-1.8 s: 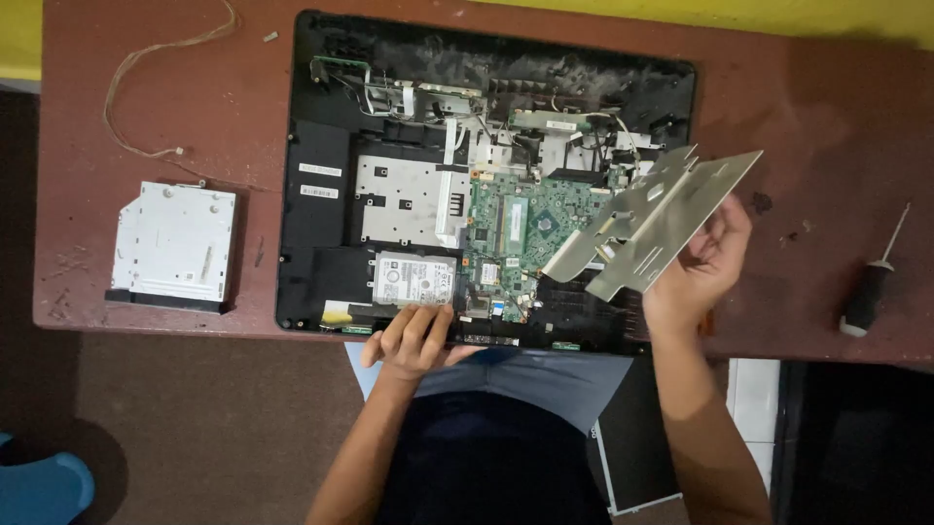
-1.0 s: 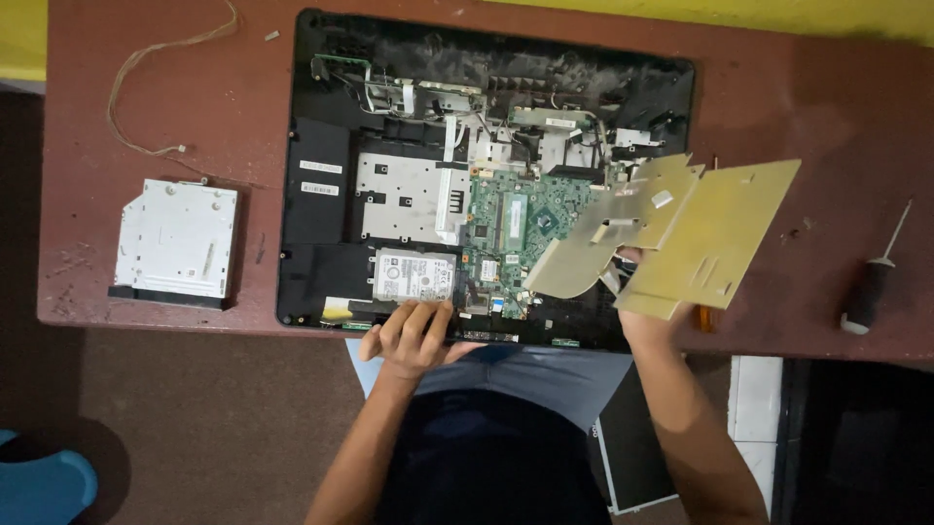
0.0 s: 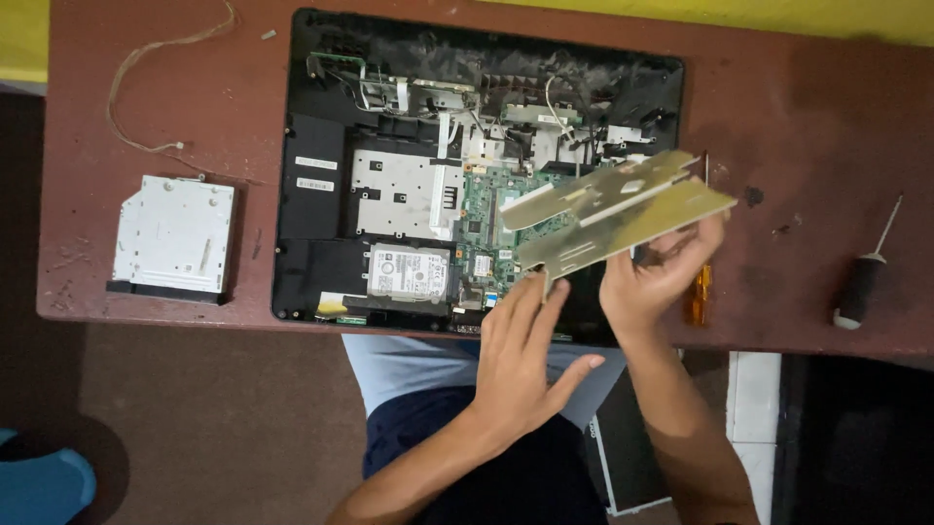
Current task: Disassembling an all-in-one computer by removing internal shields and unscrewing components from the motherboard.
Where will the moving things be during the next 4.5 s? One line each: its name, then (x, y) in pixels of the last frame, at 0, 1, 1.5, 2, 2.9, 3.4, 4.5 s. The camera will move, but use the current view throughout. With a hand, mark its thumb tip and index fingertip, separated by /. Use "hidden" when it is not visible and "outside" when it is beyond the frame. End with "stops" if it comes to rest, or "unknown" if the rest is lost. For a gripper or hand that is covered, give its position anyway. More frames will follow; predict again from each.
silver metal shield plate: (616, 214) (220, 140) (162, 109) (174, 119) (188, 98) stops
left hand: (598, 357)/(563, 288) (223, 259)/(164, 264) (214, 250)/(173, 256) (214, 248)/(173, 253) (253, 252)/(205, 236) (266, 253)/(238, 226) (249, 263)/(225, 262)
right hand: (615, 212)/(693, 191) (234, 100)/(188, 78) (159, 86)/(143, 58) (173, 103)/(151, 57) (589, 327)/(591, 302) (595, 349)/(607, 337) (606, 309)/(609, 295)

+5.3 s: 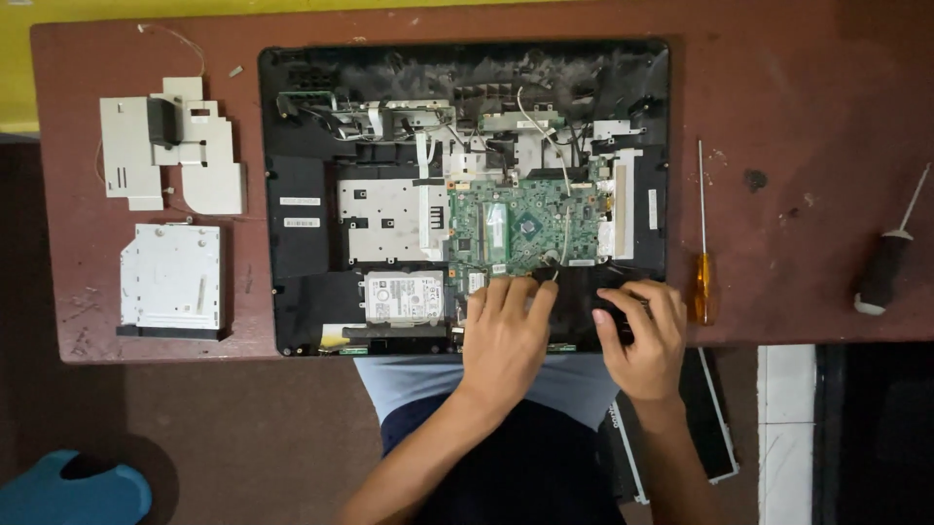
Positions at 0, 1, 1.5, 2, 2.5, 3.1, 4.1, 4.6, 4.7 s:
orange-handled screwdriver: (705, 249) (705, 249) (705, 249) (755, 253) (597, 266) (741, 285) (676, 271) (667, 274) (667, 274)
display cable with yellow connector: (543, 280) (434, 175) (387, 156) stops
left hand: (534, 302)/(549, 286) (432, 194)/(434, 171) (444, 282)/(447, 265) (469, 302)/(458, 282) (458, 295)/(453, 272) (470, 300)/(449, 262) (459, 262)/(456, 271) stops
right hand: (596, 305)/(598, 294) (634, 307)/(634, 297) (684, 301)/(719, 283) (789, 311)/(809, 303) (675, 280)/(693, 244) (780, 333)/(797, 327) (677, 308)/(710, 295) (652, 313)/(690, 302) (604, 313)/(634, 296)

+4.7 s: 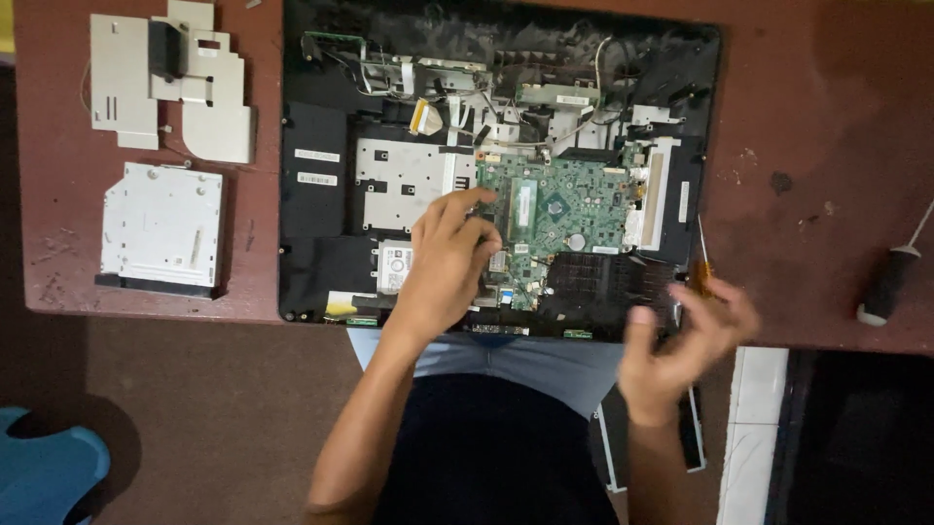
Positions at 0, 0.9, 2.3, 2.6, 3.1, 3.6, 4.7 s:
orange-handled screwdriver: (705, 262) (705, 262) (705, 262) (705, 262) (705, 262) (706, 276) (624, 225)
left hand: (493, 240)/(492, 248) (464, 222)/(483, 215) (469, 289)/(487, 269) (469, 290)/(483, 265) (471, 286)/(486, 256) (470, 286)/(489, 252) (469, 284)/(485, 244)
right hand: (640, 301)/(673, 286) (519, 284)/(526, 283) (507, 275)/(519, 284) (511, 286)/(514, 287) (725, 305)/(748, 284) (718, 312)/(724, 303) (716, 214)/(731, 169)

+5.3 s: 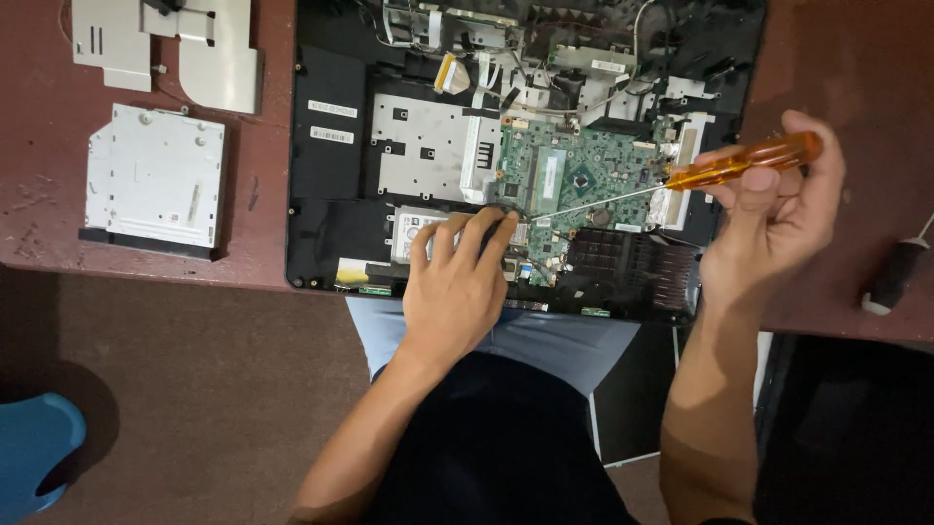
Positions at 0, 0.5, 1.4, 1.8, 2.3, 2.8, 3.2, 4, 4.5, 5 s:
orange-handled screwdriver: (677, 181) (676, 180) (626, 227) (607, 222) (586, 184) (623, 155) (639, 169) (637, 183) (598, 226) (593, 194)
right hand: (763, 168)/(783, 124) (760, 172)/(784, 127) (651, 256)/(663, 211) (625, 271)/(610, 264) (666, 257)/(623, 246) (694, 243)/(652, 216) (708, 202)/(630, 207) (743, 224)/(625, 217) (659, 258)/(572, 241) (627, 253)/(636, 209)

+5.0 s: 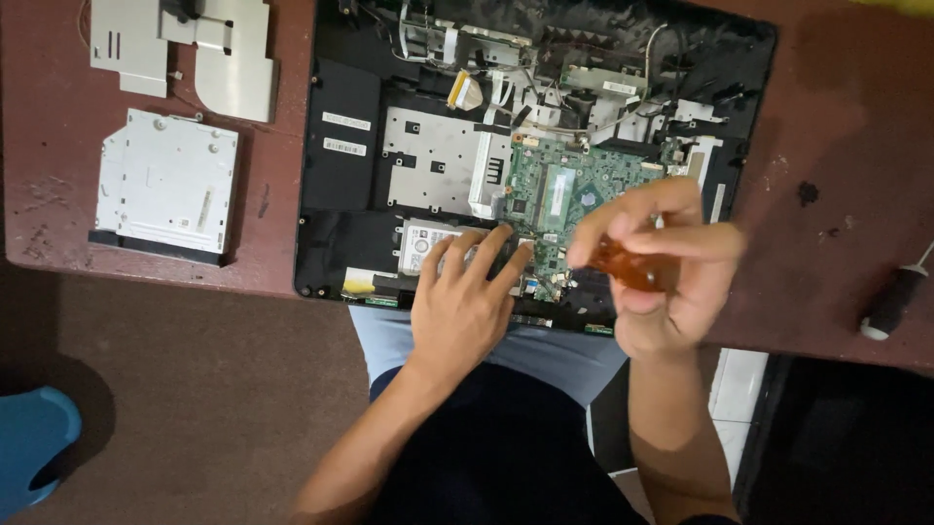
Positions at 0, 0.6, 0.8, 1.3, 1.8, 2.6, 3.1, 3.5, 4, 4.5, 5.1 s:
orange-handled screwdriver: (613, 260) (647, 277) (641, 266) (635, 273) (622, 257) (621, 262) (607, 253) (631, 251) (644, 260) (621, 270) (631, 265)
left hand: (501, 275)/(525, 245) (502, 279)/(527, 245) (501, 278)/(527, 246) (505, 283)/(527, 253) (514, 290)/(524, 253) (518, 291)/(521, 245) (522, 277)/(522, 250) (518, 276)/(522, 253) stops
right hand: (636, 294)/(646, 249) (651, 308)/(663, 264) (678, 278)/(627, 243) (614, 281)/(642, 256) (628, 271)/(686, 257) (609, 274)/(687, 262) (609, 267)/(675, 239) (627, 255)/(685, 240) (660, 273)/(730, 273) (627, 290)/(698, 276) (626, 282)/(716, 281)

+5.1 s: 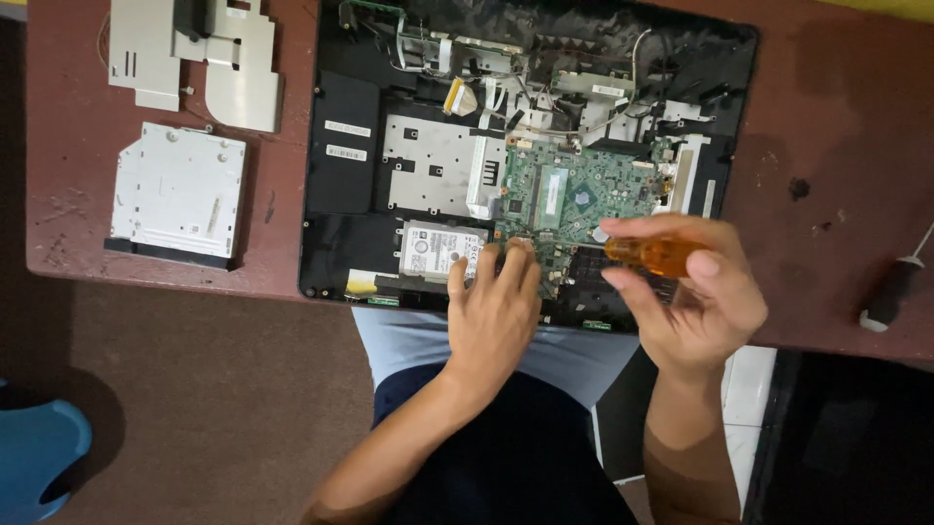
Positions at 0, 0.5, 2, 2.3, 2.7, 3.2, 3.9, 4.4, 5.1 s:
orange-handled screwdriver: (620, 249) (623, 242) (742, 293) (766, 335) (757, 353) (838, 338) (839, 316) stops
tiny screw: hidden hidden (563, 257) (566, 280) (611, 298) hidden hidden hidden hidden
left hand: (515, 276)/(522, 256) (515, 276)/(520, 259) (536, 269)/(525, 250) (579, 300)/(574, 269) (609, 301)/(613, 293) (646, 288)/(684, 276) (787, 202)/(828, 204) (808, 196)/(833, 211) (837, 242)/(868, 230)
right hand: (618, 268)/(698, 257) (628, 256)/(711, 226) (782, 302)/(924, 325) (812, 344)/outside (805, 370)/(901, 391) (896, 343)/outside (880, 319)/outside (872, 324)/(933, 352) (880, 318)/outside

